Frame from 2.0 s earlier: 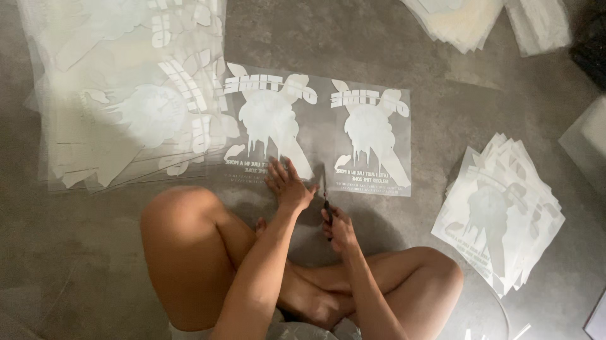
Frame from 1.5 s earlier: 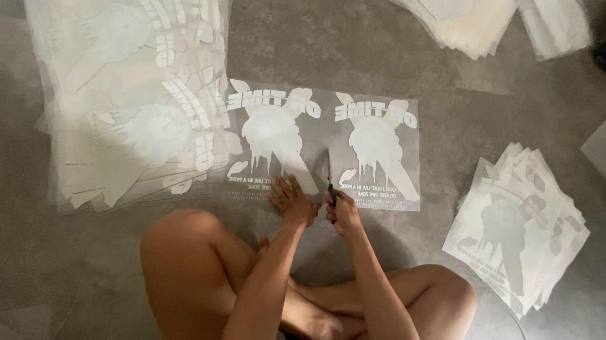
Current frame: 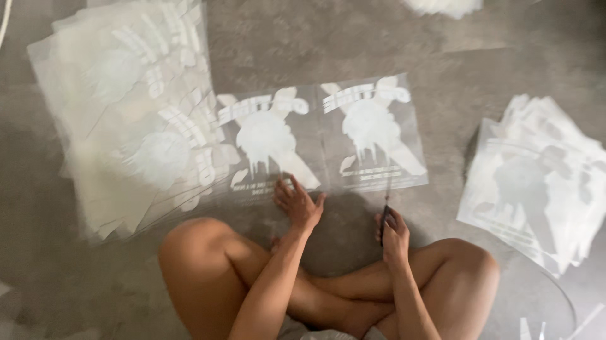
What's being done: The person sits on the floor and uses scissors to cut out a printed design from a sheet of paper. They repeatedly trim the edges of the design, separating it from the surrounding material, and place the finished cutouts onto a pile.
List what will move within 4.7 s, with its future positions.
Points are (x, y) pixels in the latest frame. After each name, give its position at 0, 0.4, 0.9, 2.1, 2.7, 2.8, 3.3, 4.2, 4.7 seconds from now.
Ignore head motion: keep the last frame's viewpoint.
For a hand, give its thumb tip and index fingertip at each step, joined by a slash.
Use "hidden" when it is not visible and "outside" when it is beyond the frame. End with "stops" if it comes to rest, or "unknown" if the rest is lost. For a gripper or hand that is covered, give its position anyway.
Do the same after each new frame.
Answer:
black-handled scissors: (386, 208) (400, 207) (402, 208) (372, 207) (364, 224) (360, 225) (358, 222) (358, 216) (358, 216)
single printed transfer film: (372, 132) (378, 140) (388, 137) (317, 168) (297, 145) (296, 146) (298, 151) stops
left hand: (325, 196)/(291, 177) (353, 203)/(354, 188) (368, 151)/(369, 149) (367, 231)/(358, 240) (349, 183)/(347, 183) (349, 183)/(344, 184) (350, 196)/(345, 198) (357, 201)/(350, 201) (352, 199)/(348, 201)
right hand: (379, 215)/(385, 209) (393, 217)/(396, 212) (395, 217)/(399, 211) (365, 214)/(373, 208) (364, 227)/(361, 236) (360, 229)/(358, 236) (357, 230)/(356, 235) (356, 223)/(356, 226) (357, 223)/(357, 215)

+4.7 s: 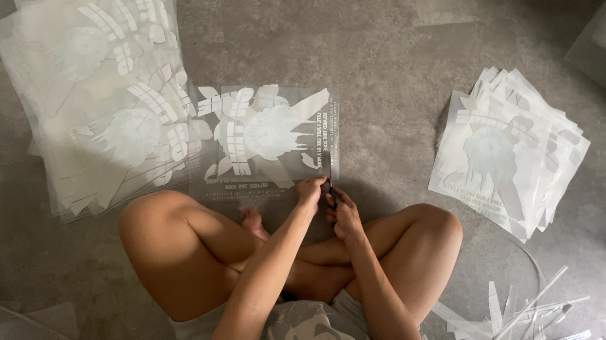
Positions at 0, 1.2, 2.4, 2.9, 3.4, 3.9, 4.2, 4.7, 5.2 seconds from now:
black-handled scissors: (330, 187) (330, 186) (331, 166) (331, 156) (332, 144) (331, 135) (330, 130) (340, 110) (361, 133)
thin film strip with text: hidden hidden hidden hidden hidden hidden hidden (345, 122) (382, 131)
left hand: (328, 175)/(325, 177) (318, 186)/(309, 191) (318, 181)/(282, 162) stops
right hand: (328, 193)/(330, 187) (326, 192)/(329, 184) (326, 177)/(330, 169) (327, 165)/(331, 158) (326, 150)/(331, 145) (324, 142)/(329, 137) (324, 137)/(329, 132) (334, 117)/(340, 111) (353, 151)/(366, 137)

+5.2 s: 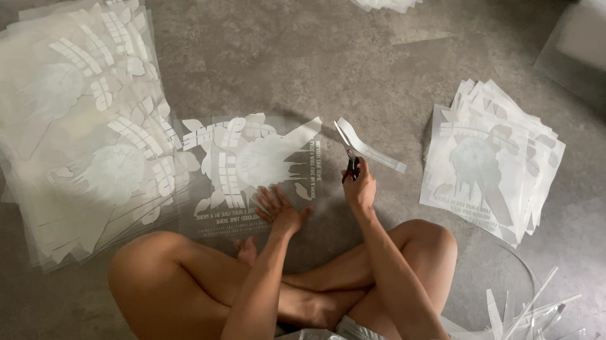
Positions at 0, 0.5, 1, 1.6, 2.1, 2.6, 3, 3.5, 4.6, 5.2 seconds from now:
black-handled scissors: (350, 154) (395, 145) (412, 160) (545, 322) (484, 216) (530, 226) (483, 197) (409, 177) (321, 243) (309, 233)
single printed transfer film: (264, 161) (266, 160) (273, 150) (456, 90) (468, 183) (475, 175) (485, 169) stops
single printed transfer film: (225, 182) (225, 182) (225, 182) (225, 182) (225, 182) (225, 182) (237, 160) (300, 147) (247, 153) (242, 159)
left hand: (312, 206)/(274, 188) (313, 208)/(274, 186) (289, 184)/(282, 175) (429, 134)/(460, 126) (443, 179)/(460, 180) (396, 183)/(399, 159) (250, 182)/(232, 169) (277, 203)/(268, 180) (293, 192)/(277, 171) (297, 186)/(280, 176)
right hand: (344, 173)/(356, 158) (389, 160)/(403, 147) (412, 171)/(415, 163) (524, 323)/(540, 319) (468, 206)/(474, 214) (509, 224)/(533, 231) (475, 203)/(486, 205) (397, 193)/(399, 175) (322, 242)/(321, 256) (309, 238)/(309, 242)

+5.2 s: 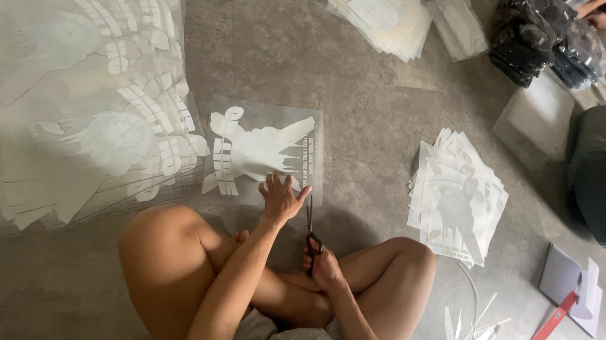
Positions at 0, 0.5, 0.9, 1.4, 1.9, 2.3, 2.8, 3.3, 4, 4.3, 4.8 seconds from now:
black-handled scissors: (312, 234) (309, 233) (310, 233) (308, 230) (308, 225) (311, 215) (312, 200) (313, 184) (314, 161) (312, 156) (310, 146)
left hand: (309, 188)/(290, 177) (300, 198)/(278, 172) (307, 198)/(274, 174) (304, 200)/(273, 174) stops
right hand: (311, 239)/(310, 243) (305, 241)/(311, 247) (310, 241)/(307, 232) (309, 243)/(308, 230) (308, 237)/(309, 224) (305, 224)/(312, 214) (309, 209)/(314, 200) (309, 194)/(314, 187) (310, 168)/(314, 163) (310, 165)/(313, 158) (304, 152)/(310, 148)

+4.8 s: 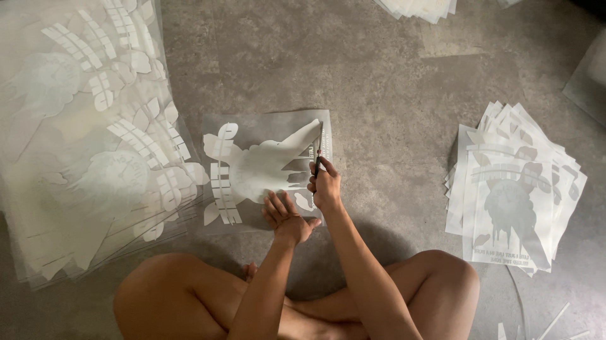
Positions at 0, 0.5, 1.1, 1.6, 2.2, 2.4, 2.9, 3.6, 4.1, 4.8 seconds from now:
black-handled scissors: (318, 156) (336, 149) (544, 276) outside (517, 275) (500, 270) (563, 282) (533, 264) (447, 197) (408, 207)
single printed transfer film: (266, 170) (263, 172) (291, 155) (484, 147) (497, 214) (483, 212) (525, 219) (518, 207) (510, 202) (510, 202)
transfer sheet with two designs: (83, 130) (83, 130) (83, 130) (83, 130) (83, 130) (83, 130) (83, 130) (83, 130) (83, 130) (97, 127)
left hand: (319, 221)/(283, 194) (318, 221)/(283, 196) (308, 198)/(309, 180) (467, 179)/(493, 174) (464, 238)/(473, 243) (456, 242)/(464, 247) (511, 225)/(528, 230) (303, 176)/(301, 166) (137, 211)/(130, 205) (145, 223)/(128, 207)
right hand: (312, 165)/(320, 157) (330, 159)/(340, 140) (525, 287)/(532, 289) (539, 339)/(543, 339) (506, 265)/(501, 269) (480, 266)/(488, 266) (535, 266)/(551, 275) (509, 266)/(516, 268) (432, 209)/(441, 203) (395, 223)/(406, 209)

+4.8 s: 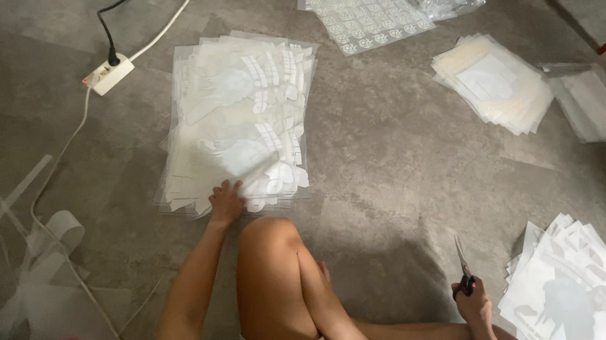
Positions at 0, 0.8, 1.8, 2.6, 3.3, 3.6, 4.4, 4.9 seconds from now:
black-handled scissors: (466, 272) (465, 275) (409, 288) (411, 291) (404, 287) (403, 288) (396, 296) (394, 294)
transfer sheet with two designs: (237, 123) (311, 157) (327, 189) (328, 189) (320, 186) (318, 185) stops
left hand: (245, 199)/(239, 182) (375, 181)/(348, 183) (397, 227)/(384, 225) (404, 260)/(382, 226) (400, 242)/(380, 226) (396, 249)/(380, 226) (396, 261)/(380, 227) (394, 263)/(380, 226)
right hand: (450, 281)/(463, 274) (451, 284)/(466, 278) (407, 290)/(399, 292) (404, 295)/(403, 299) (403, 294)/(398, 297) (399, 294)/(398, 299) (388, 301)/(387, 300) (388, 300)/(384, 297)

